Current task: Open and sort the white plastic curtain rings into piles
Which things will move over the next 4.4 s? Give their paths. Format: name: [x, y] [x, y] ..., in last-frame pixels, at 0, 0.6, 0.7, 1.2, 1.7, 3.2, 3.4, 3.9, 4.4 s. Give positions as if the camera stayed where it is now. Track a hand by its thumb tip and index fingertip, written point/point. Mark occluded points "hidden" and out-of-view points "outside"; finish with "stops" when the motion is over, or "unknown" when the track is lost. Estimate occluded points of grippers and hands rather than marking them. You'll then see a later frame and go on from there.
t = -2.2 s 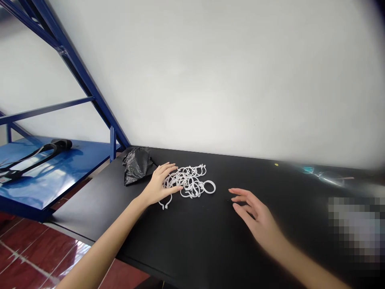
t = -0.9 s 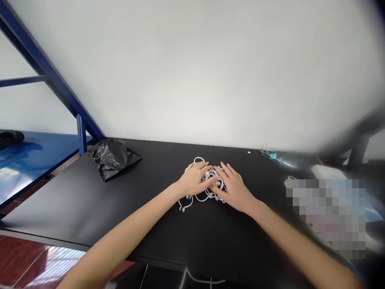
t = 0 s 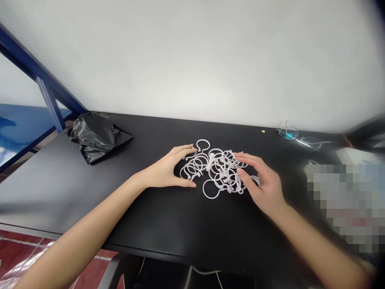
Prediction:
white plastic curtain ring: [211, 189] [211, 194] [211, 197] [213, 190] [214, 200] [167, 155] [166, 156] [165, 160] [165, 160]
white plastic curtain ring: hidden hidden hidden hidden hidden [259, 187] [258, 188] [232, 202] [219, 199]
left hand: [195, 187]/[199, 150] [210, 197]/[206, 185] [213, 208]/[209, 194] [213, 201]/[206, 200] [223, 222]/[220, 191] [180, 159]/[171, 153] [176, 153]/[170, 148] [232, 229]/[236, 182] [226, 222]/[230, 189]
right hand: [239, 170]/[236, 160] [218, 206]/[211, 209] [218, 208]/[211, 211] [227, 200]/[222, 188] [230, 208]/[223, 207] [255, 181]/[258, 184] [257, 181]/[261, 184] [231, 193]/[234, 192] [234, 199]/[231, 193]

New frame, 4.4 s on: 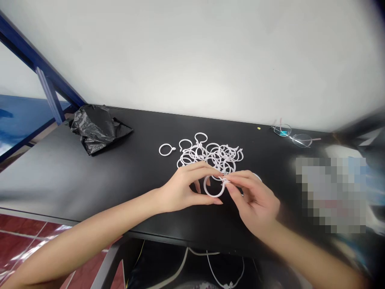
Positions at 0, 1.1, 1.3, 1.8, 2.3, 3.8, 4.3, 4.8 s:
white plastic curtain ring: [214, 185] [166, 140] [167, 143] [165, 145] [163, 149] stops
white plastic curtain ring: hidden [254, 181] [255, 177] [251, 171] [215, 190] [160, 141] [155, 142] [155, 142]
white plastic curtain ring: [243, 185] [243, 185] [243, 185] [243, 185] hidden [254, 193] [226, 190] [208, 176]
left hand: [221, 206]/[225, 177] [173, 139]/[173, 131] [173, 144]/[174, 138] [196, 162]/[193, 144] [218, 206]/[231, 189] [165, 140]/[168, 136] [223, 204]/[231, 187] [215, 185]/[221, 168]
right hand: [228, 187]/[226, 180] [252, 172]/[257, 169] [252, 172]/[258, 175] [245, 165]/[246, 162] [220, 187]/[215, 184] [244, 185]/[252, 188] [215, 188]/[216, 188] [224, 187]/[222, 180]

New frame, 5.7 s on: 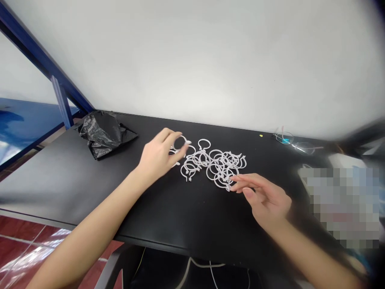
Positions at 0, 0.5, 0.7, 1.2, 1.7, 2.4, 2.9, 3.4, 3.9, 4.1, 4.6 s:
white plastic curtain ring: [179, 144] [167, 147] [167, 147] [167, 147] [167, 147] [167, 147] [167, 147] [167, 147] [167, 147] [167, 147] hidden
white plastic curtain ring: hidden hidden hidden [237, 175] [235, 167] [226, 178] [243, 164] [223, 181] [216, 190] [215, 192] [178, 145]
left hand: [187, 149]/[183, 140] [177, 147]/[173, 143] [194, 159]/[194, 157] [202, 173]/[203, 171] [209, 183]/[212, 174] [222, 195]/[213, 181] [211, 171]/[201, 180] [221, 198]/[218, 169] [224, 206]/[226, 179] [227, 209]/[219, 188] [186, 149]/[181, 139]
right hand: [242, 188]/[239, 179] [244, 174]/[244, 172] [233, 177]/[233, 173] [243, 170]/[245, 169] [242, 171]/[244, 167] [229, 189]/[231, 189] [244, 172]/[247, 173] [223, 193]/[221, 194] [228, 196]/[225, 190] [226, 196]/[222, 194] [232, 183]/[231, 178]

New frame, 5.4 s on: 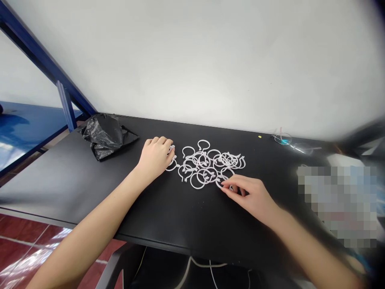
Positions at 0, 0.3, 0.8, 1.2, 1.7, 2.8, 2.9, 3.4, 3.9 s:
white plastic curtain ring: [223, 183] [229, 186] [237, 201] [236, 197] [219, 185] [212, 186] [213, 186] [182, 149] [170, 149]
left hand: [172, 147]/[173, 146] [188, 163]/[192, 164] [207, 186]/[200, 182] [206, 181]/[202, 180] [225, 219]/[226, 189] [218, 196]/[225, 182] [218, 195]/[225, 183] [190, 157]/[189, 146] [174, 149]/[170, 147]
right hand: [225, 188]/[223, 189] [229, 181]/[231, 183] [223, 206]/[224, 198] [225, 200]/[225, 196] [225, 194]/[227, 193] [227, 192]/[226, 191] [227, 192]/[226, 191] [231, 183]/[230, 175] [229, 184]/[227, 182]

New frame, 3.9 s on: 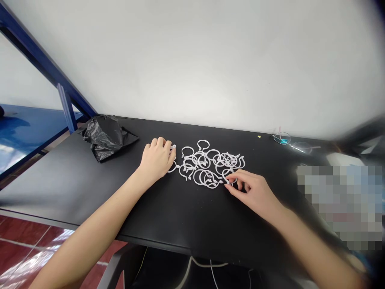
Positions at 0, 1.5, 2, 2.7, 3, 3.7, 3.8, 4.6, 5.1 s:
white plastic curtain ring: [230, 177] [215, 185] [175, 150] [159, 147] stops
white plastic curtain ring: hidden hidden [229, 191] [226, 190] [229, 183] [214, 181] [213, 179] [216, 183] [222, 190]
left hand: [174, 150]/[170, 147] [220, 199]/[226, 182] [176, 152]/[181, 144] [176, 166]/[185, 157] [188, 172]/[206, 156] [218, 174]/[227, 170] [215, 173]/[226, 168] [221, 174]/[222, 173] [221, 183]/[217, 198]
right hand: [228, 184]/[226, 182] [228, 193]/[229, 195] [238, 181]/[232, 170] [224, 194]/[223, 180] [227, 188]/[225, 177] [227, 183]/[223, 177] [223, 187]/[222, 177] [227, 189]/[222, 186] [225, 193]/[220, 193]

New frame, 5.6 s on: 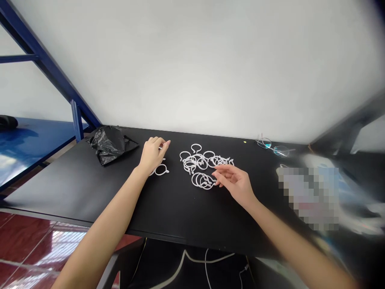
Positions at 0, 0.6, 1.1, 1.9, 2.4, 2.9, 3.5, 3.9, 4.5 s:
white plastic curtain ring: [208, 182] [210, 174] [215, 170] [203, 168] [164, 147] [165, 152] stops
white plastic curtain ring: hidden hidden hidden hidden [203, 174] [205, 174] [201, 175] [201, 176] [196, 170]
left hand: [170, 142]/[166, 149] [200, 167]/[199, 158] [205, 173]/[206, 173] [204, 173]/[205, 160] [166, 151]/[163, 144] [197, 170]/[195, 151] [209, 181]/[206, 177] [209, 181]/[206, 177] [202, 171]/[200, 168]
right hand: [215, 175]/[214, 171] [217, 177]/[217, 178] [222, 170]/[220, 169] [216, 177]/[216, 167] [210, 181]/[204, 180] [214, 178]/[210, 179] [211, 182]/[210, 181] [210, 183]/[210, 179] [208, 187]/[206, 171]

